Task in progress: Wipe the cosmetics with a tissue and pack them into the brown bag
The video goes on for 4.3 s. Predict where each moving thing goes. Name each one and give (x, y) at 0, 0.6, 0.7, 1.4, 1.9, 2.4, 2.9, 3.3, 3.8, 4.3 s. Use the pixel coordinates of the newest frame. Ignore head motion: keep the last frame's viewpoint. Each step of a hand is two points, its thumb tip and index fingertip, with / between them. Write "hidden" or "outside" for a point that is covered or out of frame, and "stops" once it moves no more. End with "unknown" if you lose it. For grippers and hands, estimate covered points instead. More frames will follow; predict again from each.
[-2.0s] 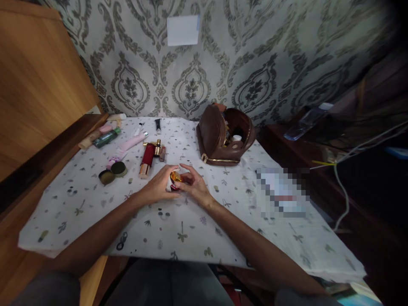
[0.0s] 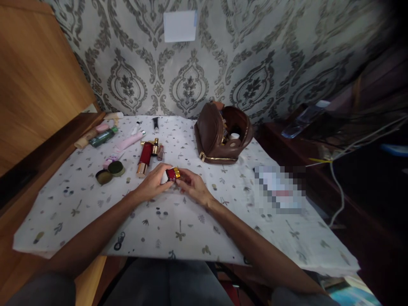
red cosmetic jar with gold lid: (173, 174) (172, 175) (172, 175) (173, 175) (172, 176) (172, 178) (170, 183) (169, 188) (170, 188) (170, 183)
left hand: (172, 181)/(174, 168) (173, 180)/(177, 169) (173, 183)/(177, 167) (175, 182)/(176, 168) (174, 181)/(176, 176) (172, 174)/(173, 172) (169, 170)/(167, 178) (169, 167)/(164, 179) (167, 165)/(170, 168) (166, 181)/(177, 165)
right hand: (174, 181)/(172, 169) (176, 183)/(176, 165) (176, 184)/(176, 165) (174, 181)/(175, 171) (175, 178)/(175, 176) (173, 188)/(173, 170) (167, 189)/(174, 183) (167, 202)/(167, 177) (165, 200)/(165, 180) (167, 191)/(170, 182)

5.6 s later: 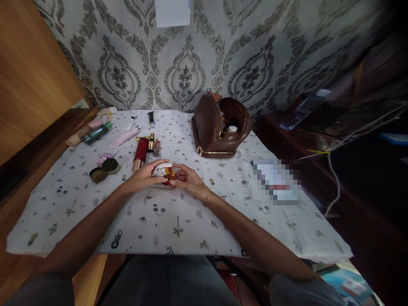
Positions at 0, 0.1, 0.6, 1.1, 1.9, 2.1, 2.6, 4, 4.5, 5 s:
red cosmetic jar with gold lid: (168, 175) (167, 174) (168, 174) (167, 174) (174, 170) (173, 170) (172, 169) (174, 176) (177, 174) (213, 152)
white tissue: (161, 169) (160, 168) (160, 167) (161, 170) (169, 177) (174, 171) (162, 171) (164, 188) (167, 189) (183, 180)
left hand: (168, 179)/(169, 161) (167, 175)/(168, 161) (166, 169)/(168, 161) (170, 180)/(170, 162) (171, 181)/(179, 167) (172, 182)/(183, 170) (164, 164)/(169, 158) (172, 167)/(178, 172) (177, 167)/(178, 170) (189, 159)/(185, 165)
right hand: (169, 182)/(169, 167) (169, 184)/(169, 166) (169, 179)/(170, 167) (170, 176)/(168, 170) (175, 173)/(174, 166) (177, 169)/(177, 165) (177, 169)/(176, 163) (169, 186)/(171, 169) (170, 183)/(175, 170) (204, 159)/(213, 143)

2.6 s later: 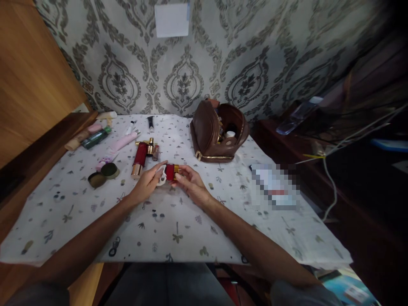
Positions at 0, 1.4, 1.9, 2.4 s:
red cosmetic jar with gold lid: (171, 173) (173, 181) (176, 179) (212, 157)
white tissue: (161, 176) (163, 193) (166, 194) (182, 185)
left hand: (163, 169)/(168, 162) (172, 171)/(177, 177) (176, 172)/(177, 175) (188, 164)/(184, 169)
right hand: (176, 174)/(176, 168) (168, 191)/(171, 174) (170, 188)/(174, 174) (203, 164)/(211, 149)

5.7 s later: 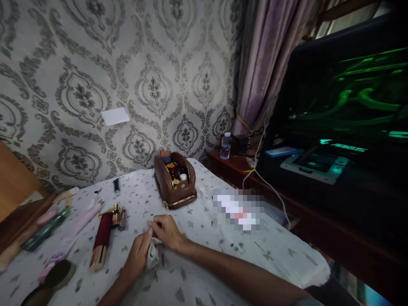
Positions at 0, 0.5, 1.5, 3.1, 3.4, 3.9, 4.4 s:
white tissue: hidden (132, 249) (132, 251) hidden (84, 226) (132, 240) (146, 235)
round pink cosmetic jar: (47, 217) (47, 217) (47, 217) hidden (102, 219) (143, 248) (152, 244)
right hand: (149, 224)/(158, 233) (137, 240)/(137, 247) (130, 244)/(136, 252) (130, 245)/(135, 253) (128, 252)/(131, 237) (138, 260)/(138, 244) (140, 258)/(139, 250)

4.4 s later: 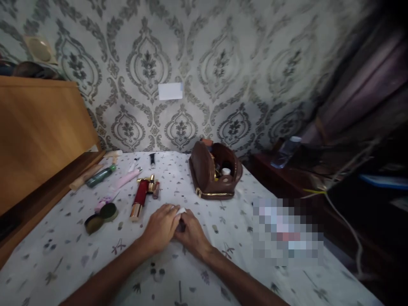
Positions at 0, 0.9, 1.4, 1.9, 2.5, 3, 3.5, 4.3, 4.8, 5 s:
white tissue: (181, 212) (163, 214) (159, 225) (158, 227) (159, 219) (159, 214) (168, 211) (171, 210) (171, 216) (170, 214)
round pink cosmetic jar: (181, 221) (169, 224) (171, 221) (170, 223) (169, 223) (171, 217) (174, 217) (172, 226) stops
left hand: (178, 214)/(183, 208) (173, 204)/(175, 204) (170, 210)/(169, 207) (168, 201)/(172, 208) (166, 199)/(172, 210) (159, 198)/(166, 203) (170, 210)/(176, 205) (169, 208)/(168, 219) (174, 215)/(177, 217) (173, 213)/(173, 219)
right hand: (170, 228)/(171, 221) (163, 241)/(167, 212) (165, 233)/(171, 210) (165, 240)/(167, 207) (163, 239)/(167, 210) (166, 227)/(172, 213) (167, 226)/(171, 213) (166, 243)/(172, 201) (167, 236)/(174, 202) (165, 242)/(171, 205)

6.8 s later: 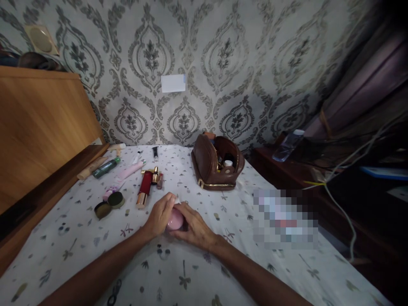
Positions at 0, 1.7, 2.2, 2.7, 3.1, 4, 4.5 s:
white tissue: (177, 201) (165, 223) (163, 224) (168, 222) (171, 220) stops
round pink cosmetic jar: (175, 219) (178, 212) (175, 212) (180, 210) (239, 149) hidden hidden
left hand: (173, 196)/(177, 205) (171, 195)/(178, 199) (172, 193)/(181, 214) unknown
right hand: (169, 233)/(168, 207) (172, 223)/(175, 201) (174, 224)/(177, 201) (181, 221)/(182, 199) (233, 155)/(240, 147) (217, 155)/(220, 152) (215, 155)/(219, 153)

